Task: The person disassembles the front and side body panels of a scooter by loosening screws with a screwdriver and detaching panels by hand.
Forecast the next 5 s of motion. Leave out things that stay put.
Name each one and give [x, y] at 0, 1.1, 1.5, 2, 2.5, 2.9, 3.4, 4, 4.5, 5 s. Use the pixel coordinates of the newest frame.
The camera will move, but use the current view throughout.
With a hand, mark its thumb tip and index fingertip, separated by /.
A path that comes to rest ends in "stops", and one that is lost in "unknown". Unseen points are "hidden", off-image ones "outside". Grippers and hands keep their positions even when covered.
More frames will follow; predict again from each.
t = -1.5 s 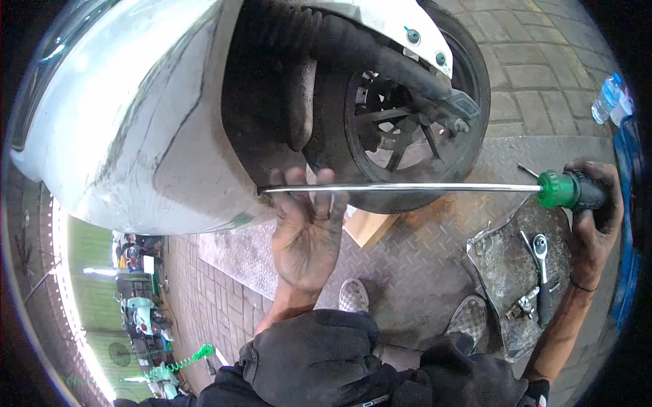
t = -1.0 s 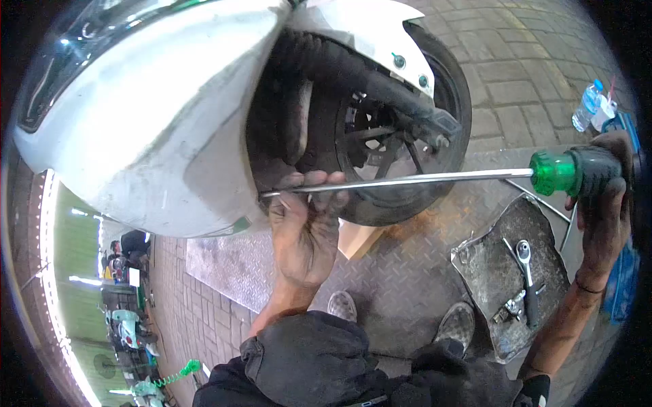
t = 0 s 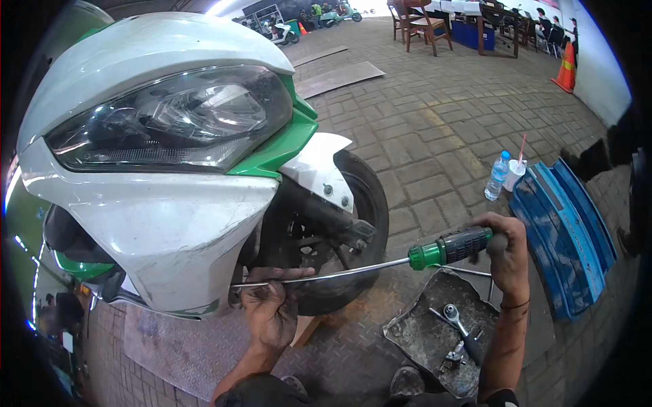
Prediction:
long green-handled screwdriver: [372, 268] [366, 264] [368, 268] [354, 277] [353, 280] [349, 281] [352, 285] [348, 275] [354, 288] [354, 289]
left hand: [272, 285]/[279, 272] [265, 283]/[271, 268] [263, 283]/[272, 269] [251, 329]/[255, 320] [157, 307]/[134, 281] [174, 300]/[140, 296] [150, 309]/[142, 291] [149, 311]/[147, 291] [150, 311]/[153, 293] [163, 313]/[152, 294]
right hand: [475, 247]/[473, 226] [474, 239]/[473, 216] [469, 249]/[463, 233] [453, 275]/[437, 247] [438, 279]/[443, 243] [433, 281]/[437, 246] [441, 283]/[449, 237] [468, 232]/[457, 198] [482, 236]/[475, 222] [455, 244]/[460, 229]

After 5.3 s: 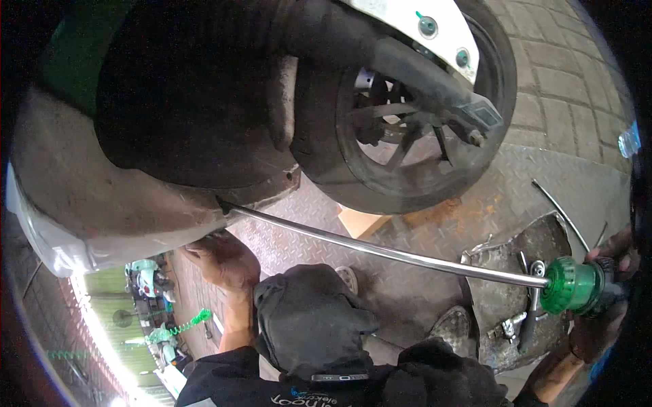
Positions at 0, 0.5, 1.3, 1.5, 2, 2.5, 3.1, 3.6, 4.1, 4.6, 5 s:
long green-handled screwdriver: [428, 263] [410, 269] [416, 273] [425, 251] [560, 174] [606, 319] hidden [99, 378] [78, 380] [103, 357] [102, 357]
left hand: [184, 245]/[173, 219] [195, 246]/[184, 220] [195, 246]/[185, 218] [197, 234]/[183, 217] [171, 244]/[170, 225] [179, 206]/[177, 201] [198, 184]/[196, 172] [213, 135]/[214, 126] [207, 136]/[207, 123] [213, 143]/[210, 126] [214, 143]/[212, 123]

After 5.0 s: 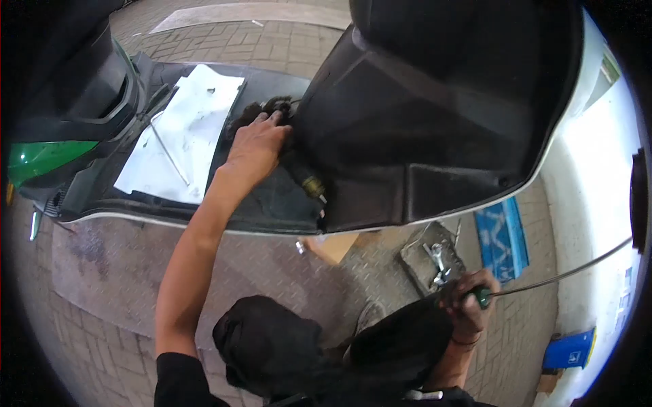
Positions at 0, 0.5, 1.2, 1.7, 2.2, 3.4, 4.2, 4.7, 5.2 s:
long green-handled screwdriver: [545, 282] [418, 306] [277, 275] [273, 274] [286, 269] [359, 190] [388, 147] [383, 147] [403, 149]
small dark screw: hidden hidden hidden [182, 199] [204, 185] [516, 182] [495, 183] [491, 182] [508, 184]
left hand: [268, 151]/[286, 127] [261, 127]/[263, 110] [161, 186]/[172, 165] [169, 202]/[175, 174] [192, 187]/[202, 164] [491, 192]/[507, 176] [160, 105]/[155, 98] [154, 157]/[129, 69] [151, 158]/[126, 59]
right hand: [470, 300]/[465, 286] [423, 307]/[406, 295] [331, 314]/[321, 292] [329, 310]/[319, 290] [333, 313]/[323, 300] [328, 186]/[331, 175] [423, 148]/[417, 141] [449, 151]/[442, 140] [472, 164]/[451, 147]

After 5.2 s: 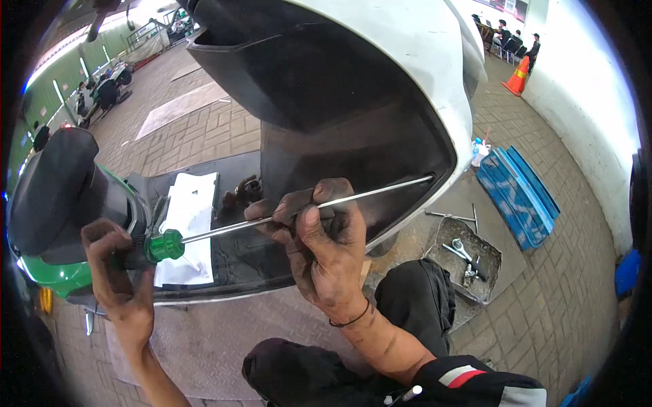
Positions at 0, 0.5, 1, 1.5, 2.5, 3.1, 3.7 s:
long green-handled screwdriver: [270, 220] [268, 219] [267, 220] [265, 218] [236, 223] [224, 227] [146, 233]
left hand: [153, 269]/[120, 228] [154, 267]/[126, 224] [158, 278]/[129, 230] [157, 275]/[137, 225] [162, 261]/[145, 238] [165, 266]/[146, 230] [64, 282]/[66, 257]
right hand: [315, 209]/[312, 197] [326, 208]/[323, 195] [334, 206]/[334, 195] [338, 203]/[344, 184] [345, 198]/[358, 183] [340, 202]/[358, 181] [385, 281]/[383, 235]

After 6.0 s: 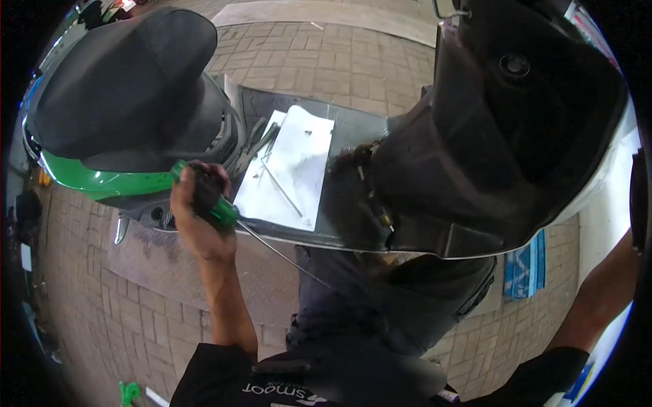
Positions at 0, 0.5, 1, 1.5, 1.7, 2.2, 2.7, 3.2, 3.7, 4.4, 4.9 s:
long green-handled screwdriver: hidden [364, 251] [415, 274] [406, 277] [406, 276] [405, 277] [403, 280] stops
black-headed key: hidden hidden hidden hidden hidden hidden hidden [333, 79] [452, 55] [451, 54] [469, 67]
dark ignition lock assembly: [354, 159] [354, 159] [364, 151] [376, 131] [374, 160] stops

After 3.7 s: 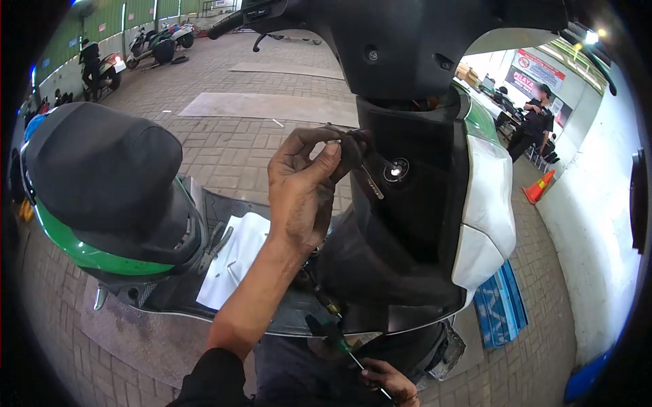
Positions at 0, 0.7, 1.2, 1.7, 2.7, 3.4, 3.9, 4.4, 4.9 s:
black-headed key: [359, 165] [358, 164] [373, 172] [378, 174] [371, 166] hidden hidden [374, 167] [374, 167]
left hand: [336, 142]/[339, 133] [346, 142]/[346, 137] [357, 149]/[357, 146] [352, 154]/[352, 150] [366, 171]/[378, 131] [349, 165]/[371, 137] [389, 166]/[368, 147] [305, 271]/[306, 263] [310, 260]/[314, 255]

